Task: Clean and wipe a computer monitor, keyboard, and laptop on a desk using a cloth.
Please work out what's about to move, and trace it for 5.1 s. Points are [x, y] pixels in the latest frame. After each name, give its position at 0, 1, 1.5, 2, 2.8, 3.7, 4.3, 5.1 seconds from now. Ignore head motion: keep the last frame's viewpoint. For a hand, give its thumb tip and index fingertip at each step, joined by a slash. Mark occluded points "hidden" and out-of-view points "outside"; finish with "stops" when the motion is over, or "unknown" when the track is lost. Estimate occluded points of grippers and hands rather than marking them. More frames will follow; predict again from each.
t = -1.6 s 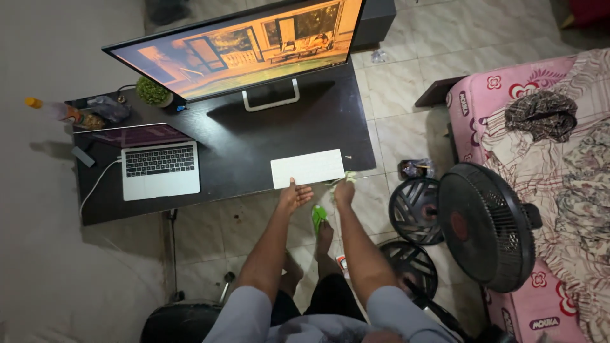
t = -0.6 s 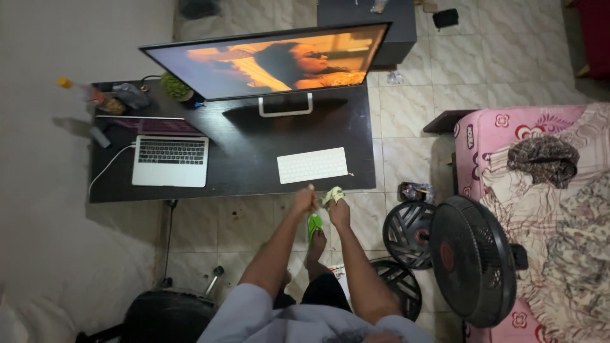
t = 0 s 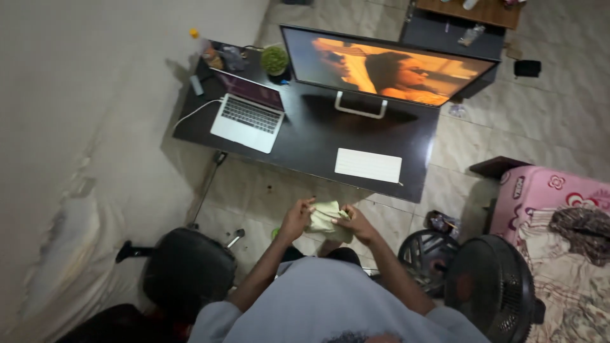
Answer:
pale yellow cloth: [325, 216] [220, 217] [213, 197] [202, 156] [252, 118] [256, 115] [266, 76] [256, 74]
silver laptop: [250, 113] [250, 113] [250, 113] [250, 113] [250, 113] [250, 93] [249, 93] [245, 83]
left hand: [315, 209]/[310, 208] [197, 227]/[199, 226] [183, 187]/[188, 190] [189, 140]/[197, 138] [212, 108]/[213, 107] [210, 87]/[217, 98] [205, 90]/[215, 94] [203, 85]/[208, 83]
right hand: [334, 218]/[337, 211] [253, 208]/[257, 202] [236, 184]/[237, 175] [214, 157]/[218, 150] [249, 109]/[251, 114] [259, 103]/[259, 106] [268, 78]/[274, 72] [242, 74]/[245, 75]

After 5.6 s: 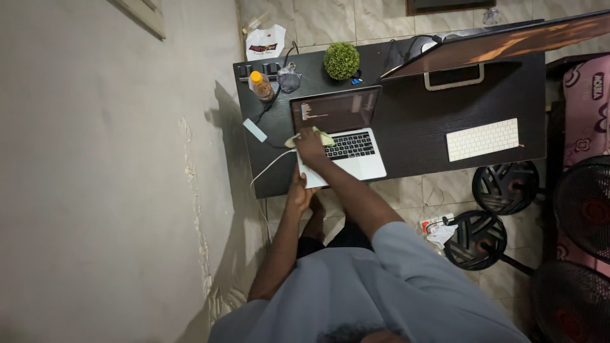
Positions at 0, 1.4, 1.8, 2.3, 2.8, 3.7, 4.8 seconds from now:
pale yellow cloth: [319, 139] [314, 132] [366, 108] [391, 103] [344, 120] [360, 97] [357, 101]
silver laptop: [337, 138] [346, 145] [345, 145] [343, 147] [343, 151] [342, 151] [335, 146]
left hand: [302, 171]/[300, 163] [314, 178]/[308, 168] [315, 181]/[309, 169] [317, 183]/[311, 172] [315, 190]/[310, 178] [315, 190]/[313, 178] [294, 179]/[297, 175]
right hand: [298, 146]/[296, 141] [324, 137]/[323, 131] [371, 114]/[369, 110] [384, 114]/[388, 105] [339, 129]/[335, 120] [350, 112]/[353, 105] [356, 103]/[362, 91]

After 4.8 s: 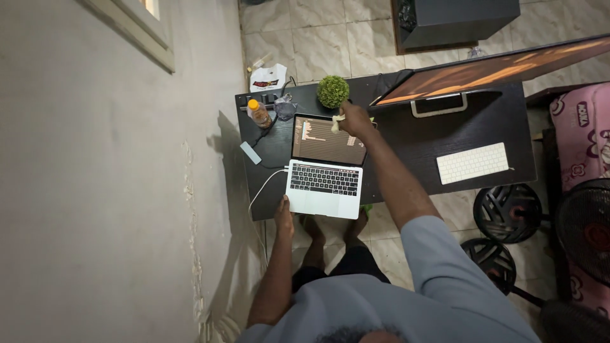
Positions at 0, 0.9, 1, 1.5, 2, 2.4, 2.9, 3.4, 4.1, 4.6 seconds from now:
pale yellow cloth: [338, 122] [329, 144] [331, 151] [343, 185] [344, 195] [320, 192] [337, 199] [336, 188] [293, 187] [292, 176]
silver laptop: [326, 167] [317, 171] [319, 174] [321, 188] [321, 190] [321, 190] [325, 186] [318, 187] [324, 185] [324, 183]
left hand: [284, 197]/[288, 194] [287, 190]/[276, 191] [289, 189]/[274, 192] [305, 189]/[285, 195] [299, 204]/[301, 194] [299, 207]/[307, 191] [301, 199]/[308, 183] [301, 195]/[308, 181] [307, 192]/[310, 183] [310, 195]/[314, 184]
right hand: [338, 124]/[342, 113] [332, 151]/[334, 140] [335, 158]/[337, 147] [348, 193]/[346, 179] [349, 204]/[347, 196] [322, 201]/[313, 187] [336, 208]/[325, 194] [336, 190]/[331, 181] [296, 190]/[284, 183] [296, 181]/[285, 172]

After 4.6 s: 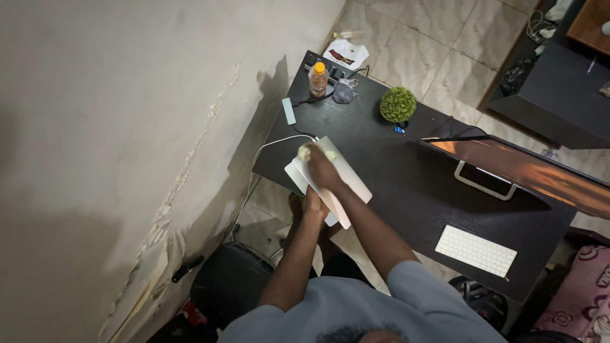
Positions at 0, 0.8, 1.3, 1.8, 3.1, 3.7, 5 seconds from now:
pale yellow cloth: [311, 152] [364, 218] [391, 238] [372, 201] [389, 173] stops
silver laptop: [332, 179] [326, 181] [328, 182] [324, 182] [326, 167] stops
small round green potted plant: [397, 105] [397, 105] [397, 105] [397, 105] [400, 111] [350, 130] [343, 133]
small black ring-shaped band: [403, 124] [403, 124] [403, 124] [403, 124] [403, 124] [403, 124] [385, 163]
left hand: [313, 180]/[323, 175] [328, 162]/[339, 159] [319, 179]/[322, 177] [301, 184]/[302, 185] [294, 172]/[294, 178] [293, 173]/[292, 178] [388, 168]/[381, 145]
right hand: [311, 159]/[308, 146] [365, 214]/[360, 211] [398, 223]/[390, 227] [371, 188]/[381, 189] [393, 112]/[421, 100] [362, 126]/[375, 115] [395, 164]/[393, 160]

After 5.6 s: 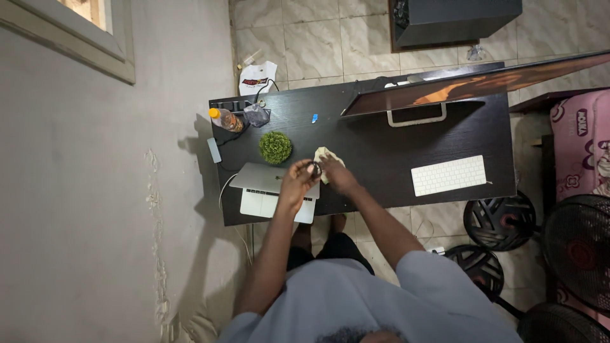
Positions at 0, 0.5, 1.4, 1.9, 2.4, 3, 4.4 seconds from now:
pale yellow cloth: [327, 160] [375, 129] [365, 80] [353, 76] [322, 87] [323, 69] [282, 97]
small black ring-shaped band: [314, 169] [301, 225] hidden hidden hidden hidden hidden
left hand: [309, 167]/[309, 162] [300, 218]/[305, 214] [224, 215]/[226, 224] [217, 219]/[221, 224] [218, 212]/[223, 217] [217, 210]/[222, 214] [275, 110]/[272, 104]
right hand: [329, 168]/[321, 157] [355, 136]/[368, 121] [353, 88]/[362, 75] [342, 93]/[348, 79] [301, 102]/[317, 85] [312, 83]/[320, 67] [291, 114]/[274, 102]

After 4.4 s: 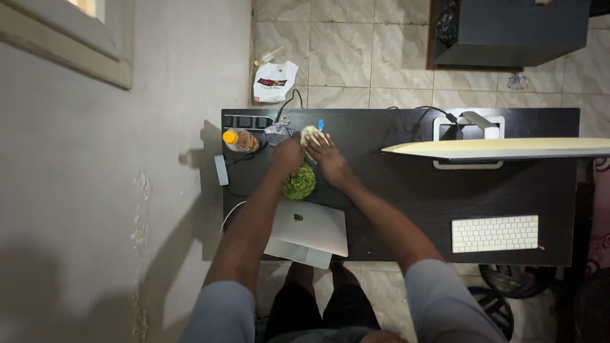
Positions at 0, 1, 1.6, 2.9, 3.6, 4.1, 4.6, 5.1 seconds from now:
pale yellow cloth: [313, 139] [315, 121] [415, 129] [351, 141] [388, 121] [307, 100] [390, 145] [388, 150]
small black ring-shaped band: hidden hidden [310, 160] [299, 153] [300, 148] [295, 144] [298, 140] [303, 132]
left hand: [301, 148]/[297, 139] [310, 163]/[301, 158] [310, 203]/[309, 167] [301, 195]/[301, 154] [298, 190]/[300, 149] [302, 184]/[297, 146] [303, 183]/[300, 139] [312, 172]/[307, 133]
right hand: [320, 159]/[303, 143] [318, 151]/[313, 127] [390, 142]/[409, 126] [349, 158]/[344, 141] [372, 136]/[384, 120] [305, 124]/[297, 105] [376, 162]/[384, 147] [375, 176]/[379, 164]

